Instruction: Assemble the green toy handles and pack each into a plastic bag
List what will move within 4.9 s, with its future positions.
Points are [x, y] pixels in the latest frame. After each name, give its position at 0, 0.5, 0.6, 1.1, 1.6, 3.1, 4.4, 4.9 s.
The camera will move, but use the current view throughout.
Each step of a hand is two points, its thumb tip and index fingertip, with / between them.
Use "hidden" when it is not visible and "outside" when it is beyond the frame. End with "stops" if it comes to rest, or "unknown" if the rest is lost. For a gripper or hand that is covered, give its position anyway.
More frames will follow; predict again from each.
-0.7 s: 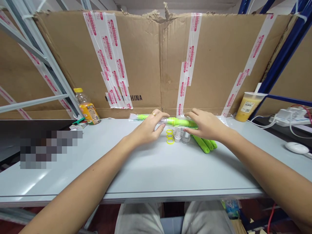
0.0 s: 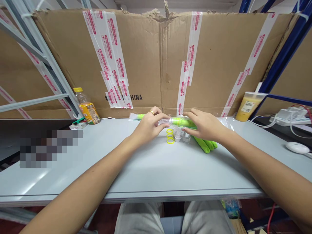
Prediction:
green toy handle with clear cap: [185, 122] [186, 123] [186, 123] [186, 124] [188, 124] [190, 125] [162, 149] [170, 152]
clear plastic bag: [193, 124] [192, 124] [193, 124] [192, 125] [193, 126] [192, 125] [160, 153] [170, 155]
left hand: [168, 125]/[170, 120] [168, 126]/[170, 123] [168, 127]/[169, 123] [169, 128]/[171, 124] [170, 127]/[175, 123] [169, 122]/[171, 117] [163, 111]/[161, 108] [166, 115]/[160, 106]
right hand: [184, 128]/[184, 117] [184, 129]/[187, 122] [185, 128]/[188, 122] [185, 130]/[186, 122] [186, 131]/[185, 119] [188, 128]/[186, 119] [166, 116]/[169, 120] [178, 118]/[180, 120]

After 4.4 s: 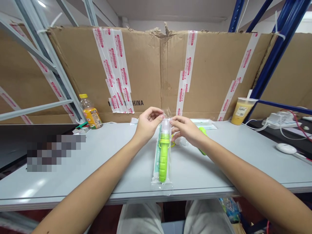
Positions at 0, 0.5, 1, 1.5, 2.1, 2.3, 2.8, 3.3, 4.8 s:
green toy handle with clear cap: [164, 151] [172, 153] [173, 155] [177, 156] [176, 156] [176, 155] [176, 155] [176, 155] [180, 157]
clear plastic bag: [162, 155] [171, 156] [173, 158] [177, 159] [176, 159] [176, 158] [176, 158] [177, 158] [181, 160]
left hand: [165, 116]/[163, 113] [167, 119]/[162, 112] [171, 120]/[169, 124] [170, 123]/[166, 126] [170, 124]/[169, 122] [169, 122]/[168, 120] [170, 122]/[168, 120] [170, 124]/[169, 123] [171, 123]/[175, 127]
right hand: [168, 121]/[170, 124] [178, 122]/[179, 124] [177, 122]/[179, 125] [176, 122]/[177, 125] [177, 124]/[178, 122] [176, 123]/[178, 122] [177, 123]/[179, 121] [179, 125]/[180, 124] [180, 122]/[179, 129]

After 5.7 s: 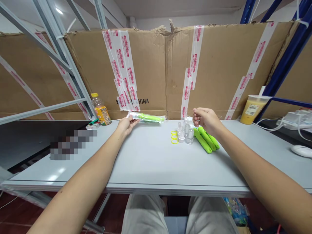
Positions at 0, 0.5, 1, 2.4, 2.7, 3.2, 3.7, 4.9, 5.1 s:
green toy handle with clear cap: [146, 118] [152, 124] [153, 123] [156, 124] stops
clear plastic bag: [148, 118] [152, 124] [152, 123] [154, 124] stops
green toy handle: [214, 140] [214, 140] [214, 140] [215, 138] [215, 137] [222, 123] [202, 136] [197, 140] [198, 139]
yellow ring: [175, 142] [175, 142] [175, 142] [177, 140] [177, 141] [172, 133] [179, 120] [179, 124] [178, 127]
left hand: [132, 116]/[133, 116] [140, 123]/[138, 120] [142, 123]/[140, 121] [173, 140]/[176, 141] [174, 143]/[176, 145] [169, 136]/[169, 138] [177, 121]/[174, 125] [180, 122]/[175, 127] [180, 125]/[175, 130]
right hand: [191, 110]/[197, 117] [190, 111]/[196, 118] [188, 113]/[195, 119] [205, 133]/[210, 129] [206, 134]/[209, 130] [212, 118]/[215, 117] [186, 131]/[182, 127] [181, 139]/[176, 128] [183, 140]/[178, 125]

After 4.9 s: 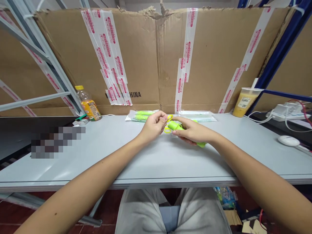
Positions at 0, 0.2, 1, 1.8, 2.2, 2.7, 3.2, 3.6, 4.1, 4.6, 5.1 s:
yellow ring: [170, 118] [168, 121] [170, 121] [167, 126] [168, 121] [172, 116] [177, 112] [176, 121] [173, 130] [177, 115] [174, 123]
left hand: [171, 115]/[166, 121] [171, 118]/[167, 124] [172, 119]/[169, 126] [172, 121]/[167, 128] [170, 118]/[165, 125] [174, 116]/[168, 124] [177, 116]/[170, 123] [177, 116]/[173, 123] [173, 125]/[174, 130] [171, 115]/[170, 124] [173, 116]/[164, 132]
right hand: [173, 133]/[168, 122] [174, 134]/[170, 119] [174, 135]/[172, 128] [172, 138]/[174, 132] [169, 131]/[175, 127] [170, 124]/[177, 122] [173, 115]/[179, 115] [170, 125]/[176, 124] [170, 140]/[173, 132] [182, 112]/[180, 116] [170, 127]/[173, 126]

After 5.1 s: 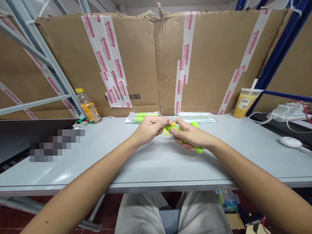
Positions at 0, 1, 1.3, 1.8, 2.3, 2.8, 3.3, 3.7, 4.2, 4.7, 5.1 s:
green toy handle: [185, 138] [186, 133] [186, 135] [185, 136] [182, 136] [184, 137] [182, 134] [175, 125] [181, 126] [178, 128] [176, 128]
yellow ring: [172, 126] [174, 120] [176, 122] [175, 125] [173, 126] [175, 127] [173, 125] [171, 124] [174, 122] [170, 124] [169, 126]
left hand: [171, 119]/[162, 134] [172, 123]/[171, 125] [170, 124]/[173, 126] [173, 125]/[173, 122] [175, 127]/[170, 129] [176, 130]/[170, 132] [171, 127]/[170, 125] [172, 128]/[170, 129] [171, 126]/[171, 127] [171, 123]/[167, 129] [172, 124]/[165, 130]
right hand: [168, 129]/[171, 129] [177, 116]/[176, 121] [172, 126]/[174, 124] [177, 120]/[174, 126] [174, 120]/[173, 129] [177, 129]/[175, 132] [175, 124]/[172, 125] [171, 126]/[172, 127] [172, 129]/[177, 125] [170, 131]/[170, 127] [171, 131]/[168, 129]

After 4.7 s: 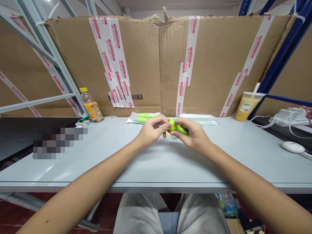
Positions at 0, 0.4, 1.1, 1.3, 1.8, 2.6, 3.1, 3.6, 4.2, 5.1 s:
green toy handle: [180, 129] [179, 129] [194, 125] [199, 119] [193, 126] [190, 134] [199, 120] [195, 132] [190, 137] [190, 136]
yellow ring: [173, 125] [171, 127] [188, 112] [194, 109] [186, 117] [180, 128] [197, 108] [187, 121] [181, 131] [181, 129]
translucent toy tip: hidden hidden [176, 132] [176, 132] [176, 135] [170, 123] [195, 94] [178, 111] [173, 127] [172, 126]
clear plastic cap: hidden hidden [184, 133] [184, 133] [184, 133] [184, 133] [184, 133] [163, 120] [169, 125] [170, 125]
left hand: [174, 124]/[169, 130] [174, 125]/[167, 131] [168, 121]/[165, 120] [176, 133]/[177, 125] [175, 135]/[177, 132] [172, 122]/[164, 117] [183, 140]/[189, 125] [169, 120]/[164, 115] [174, 126]/[170, 122] [169, 120]/[167, 119]
right hand: [172, 132]/[172, 128] [173, 132]/[170, 129] [186, 118]/[188, 109] [191, 114]/[192, 108] [185, 122]/[183, 114] [180, 134]/[176, 128] [194, 115]/[195, 109] [186, 127]/[186, 122] [182, 137]/[177, 128] [180, 134]/[175, 126]

